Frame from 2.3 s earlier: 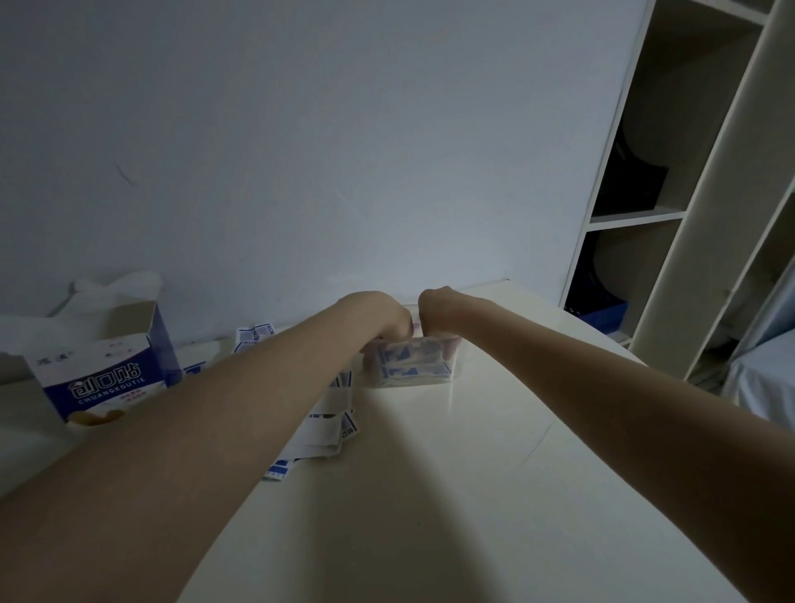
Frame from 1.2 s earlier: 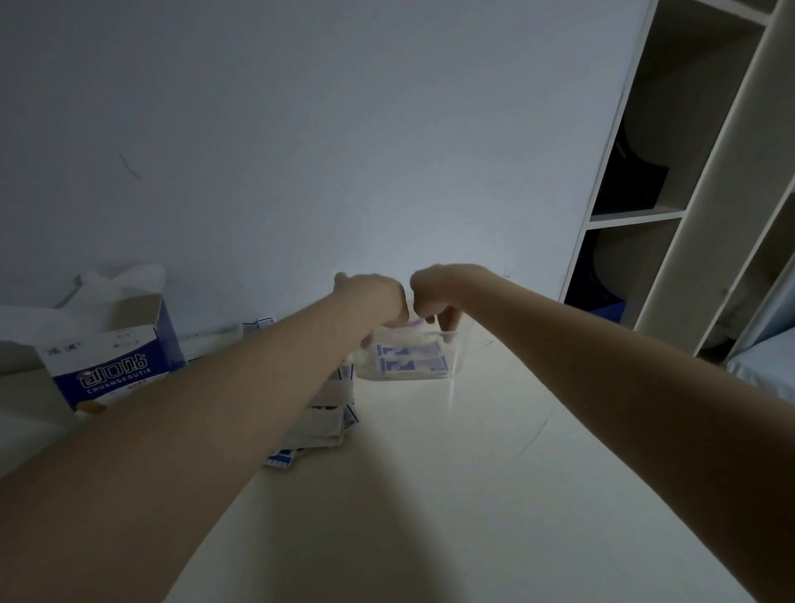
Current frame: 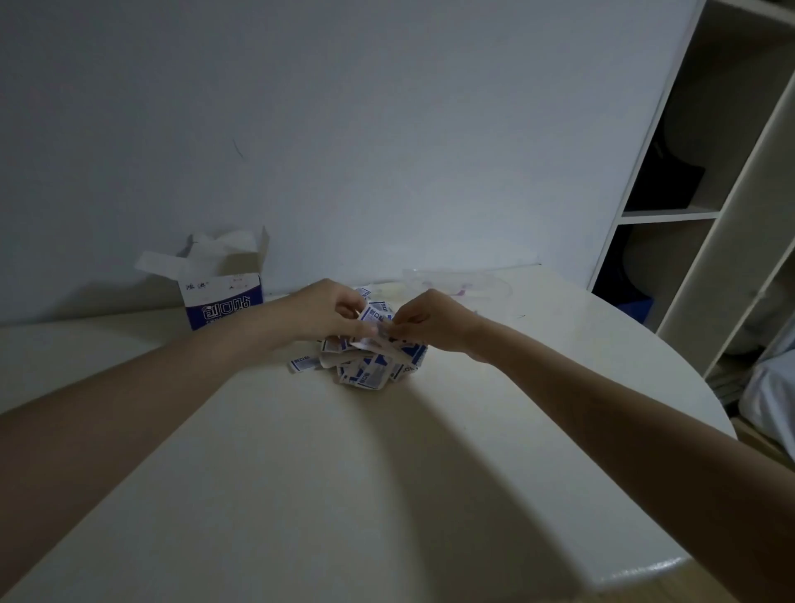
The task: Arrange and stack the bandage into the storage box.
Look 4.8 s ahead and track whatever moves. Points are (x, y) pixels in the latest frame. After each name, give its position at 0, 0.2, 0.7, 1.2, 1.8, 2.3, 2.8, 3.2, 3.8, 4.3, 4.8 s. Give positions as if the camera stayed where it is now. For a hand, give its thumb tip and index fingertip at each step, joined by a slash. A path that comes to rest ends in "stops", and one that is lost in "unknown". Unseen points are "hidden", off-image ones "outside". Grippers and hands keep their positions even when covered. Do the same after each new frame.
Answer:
stack of blue-and-white bandages: (388, 329) (385, 327) (394, 301) (426, 353) (407, 312) (406, 302) (414, 269) (370, 315) (409, 285) (402, 284) (424, 320)
left hand: (375, 336)/(367, 333) (372, 333)/(369, 329) (392, 329)/(388, 324) (369, 339)/(360, 349) (367, 311)/(361, 328) (371, 305)/(367, 310) (369, 305)/(372, 321) (371, 311)/(380, 315) (368, 288)/(375, 286) (409, 305)/(420, 329) (381, 380)/(367, 359)
right hand: (383, 328)/(395, 344) (384, 329)/(397, 340) (389, 292)/(383, 298) (417, 348)/(411, 335) (399, 307)/(404, 314) (402, 296)/(405, 296) (414, 262)/(416, 270) (378, 327)/(367, 316) (403, 278)/(401, 278) (393, 270)/(388, 277) (414, 314)/(423, 320)

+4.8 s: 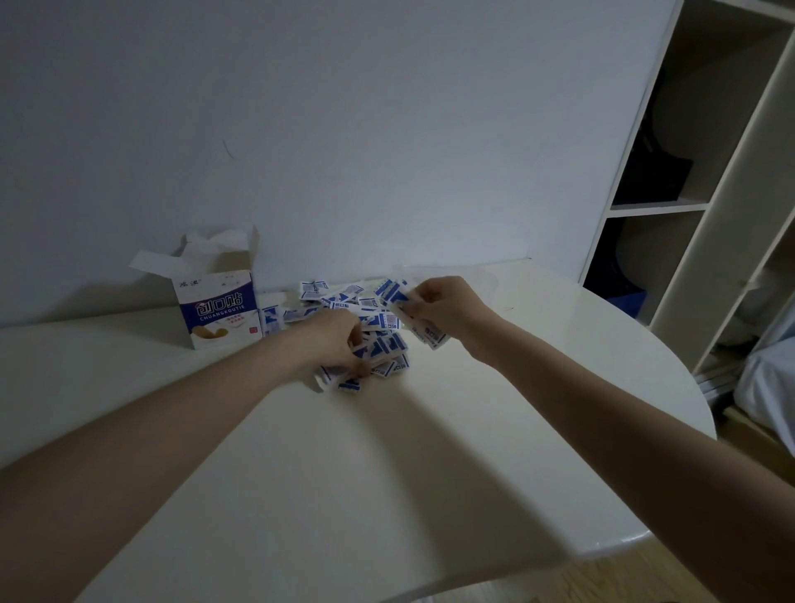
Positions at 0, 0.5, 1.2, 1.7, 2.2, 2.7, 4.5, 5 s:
stack of blue-and-white bandages: (410, 312) (404, 310) (402, 326) (385, 311) (431, 350) (451, 349) (450, 304) (449, 309)
left hand: (371, 371)/(357, 351) (371, 326)/(360, 330) (359, 341)/(354, 335) (365, 302)/(365, 318) (413, 362)/(413, 357) (414, 339)/(423, 339) (421, 297)/(418, 302) (426, 313)/(423, 300)
right hand: (400, 306)/(409, 312) (398, 303)/(398, 307) (383, 310)/(392, 291) (375, 298)/(379, 302) (435, 349)/(438, 346) (474, 344)/(468, 350) (476, 292)/(474, 278) (465, 291)/(462, 291)

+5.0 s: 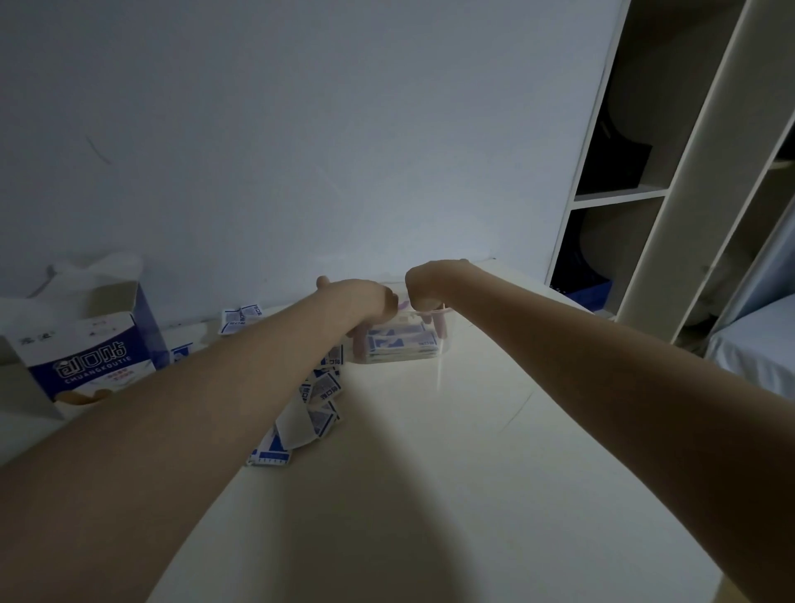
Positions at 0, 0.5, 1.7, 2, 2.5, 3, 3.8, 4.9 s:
stack of blue-and-white bandages: hidden hidden (324, 415) (372, 397) (309, 339) (331, 369) (313, 403) (319, 394)
left hand: (376, 340)/(372, 324) (389, 288)/(371, 312) (302, 426)/(318, 390) (291, 402)/(265, 397) (286, 355)/(292, 350) (294, 387)/(292, 365) (285, 414)/(292, 391) (294, 417)/(277, 418)
right hand: (421, 309)/(417, 310) (420, 303)/(425, 310) (338, 422)/(345, 415) (363, 400)/(351, 372) (324, 332)/(321, 320) (345, 350)/(355, 351) (307, 395)/(307, 383) (329, 381)/(330, 373)

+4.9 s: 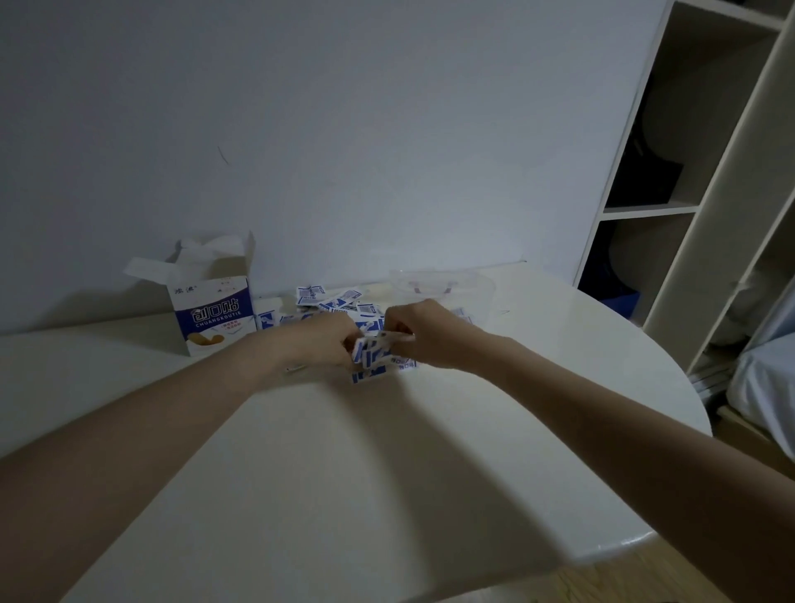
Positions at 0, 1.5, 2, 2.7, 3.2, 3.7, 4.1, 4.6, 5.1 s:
stack of blue-and-white bandages: (381, 349) (396, 366) (400, 360) (396, 354) (425, 258) (448, 280) (446, 291) (449, 301) (449, 305)
left hand: (360, 367)/(349, 365) (373, 373)/(367, 369) (360, 350)/(374, 353) (355, 357)/(358, 365) (383, 261)/(386, 260) (415, 290)/(414, 285) (408, 302)/(413, 298) (425, 301)/(419, 293) (425, 269)/(422, 278)
right hand: (391, 339)/(391, 334) (410, 376)/(417, 358) (420, 345)/(421, 358) (421, 341)/(411, 346) (440, 255)/(451, 250) (463, 281)/(461, 276) (465, 280)/(459, 280) (457, 289)/(459, 293) (460, 272)/(460, 280)

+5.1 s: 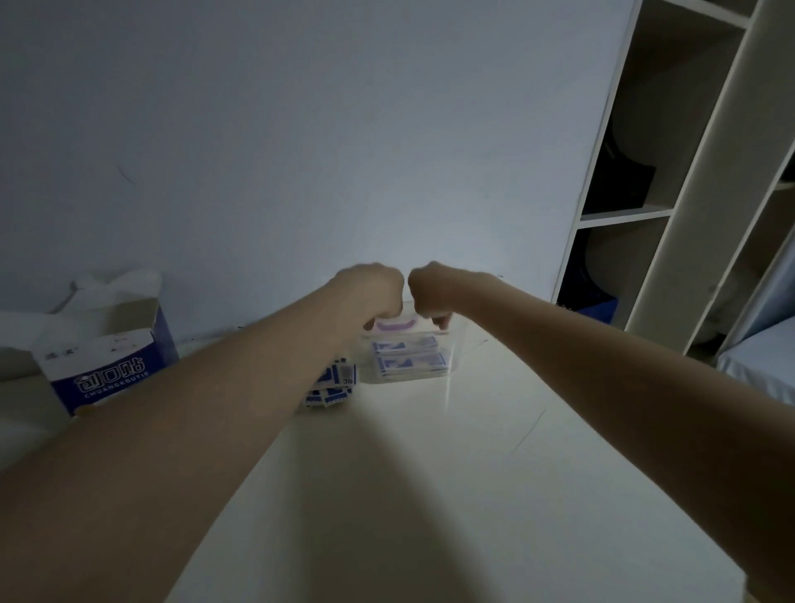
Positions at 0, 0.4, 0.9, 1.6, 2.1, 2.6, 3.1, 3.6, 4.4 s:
stack of blue-and-white bandages: hidden hidden (313, 395) (303, 354) (356, 374) (376, 420) (370, 373) (340, 366) (329, 373)
left hand: (385, 302)/(383, 312) (291, 369)/(302, 354) (293, 403)/(306, 382) (296, 403)/(289, 391) (321, 336)/(325, 338) (301, 381)/(278, 388) (304, 364)/(284, 361) (313, 363)/(311, 367) (301, 359)/(301, 354)
right hand: (428, 302)/(427, 314) (323, 348)/(317, 356) (310, 414)/(321, 388) (324, 336)/(338, 342) (334, 368)/(342, 379) (368, 413)/(369, 408) (362, 340)/(355, 353) (324, 344)/(343, 337) (310, 343)/(317, 357)

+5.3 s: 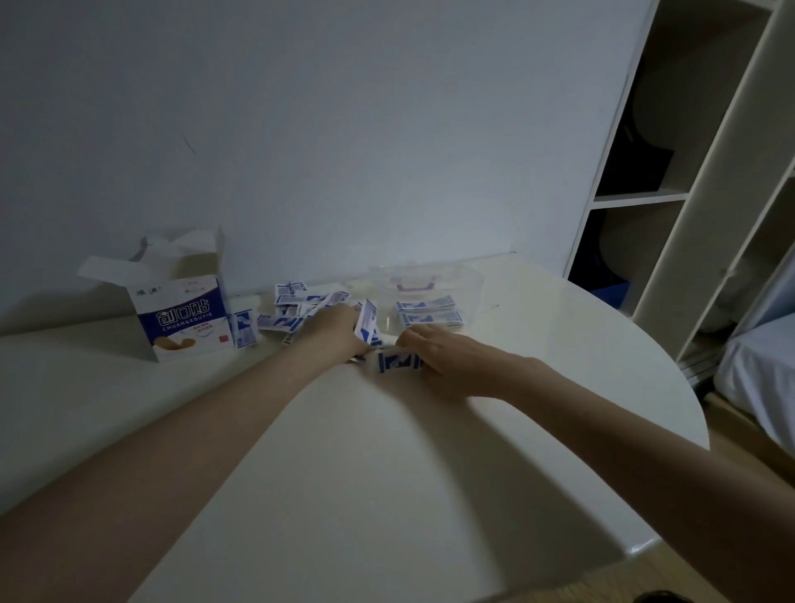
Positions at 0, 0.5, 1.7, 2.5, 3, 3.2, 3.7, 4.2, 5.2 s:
stack of blue-and-white bandages: (401, 361) (361, 364) (401, 360) (432, 292) (434, 306) stops
left hand: (363, 344)/(350, 339) (341, 347)/(330, 354) (362, 360)/(366, 364) (400, 285)/(398, 289) (412, 285)/(413, 294) (418, 278)/(409, 298) (428, 264)/(407, 288) (313, 308)/(308, 312) (330, 324)/(321, 310)
right hand: (420, 353)/(399, 345) (379, 360)/(375, 350) (419, 348)/(421, 356) (456, 291)/(457, 277) (458, 289)/(463, 280) (452, 291)/(452, 294) (457, 281)/(463, 290) (342, 314)/(330, 312) (376, 332)/(378, 334)

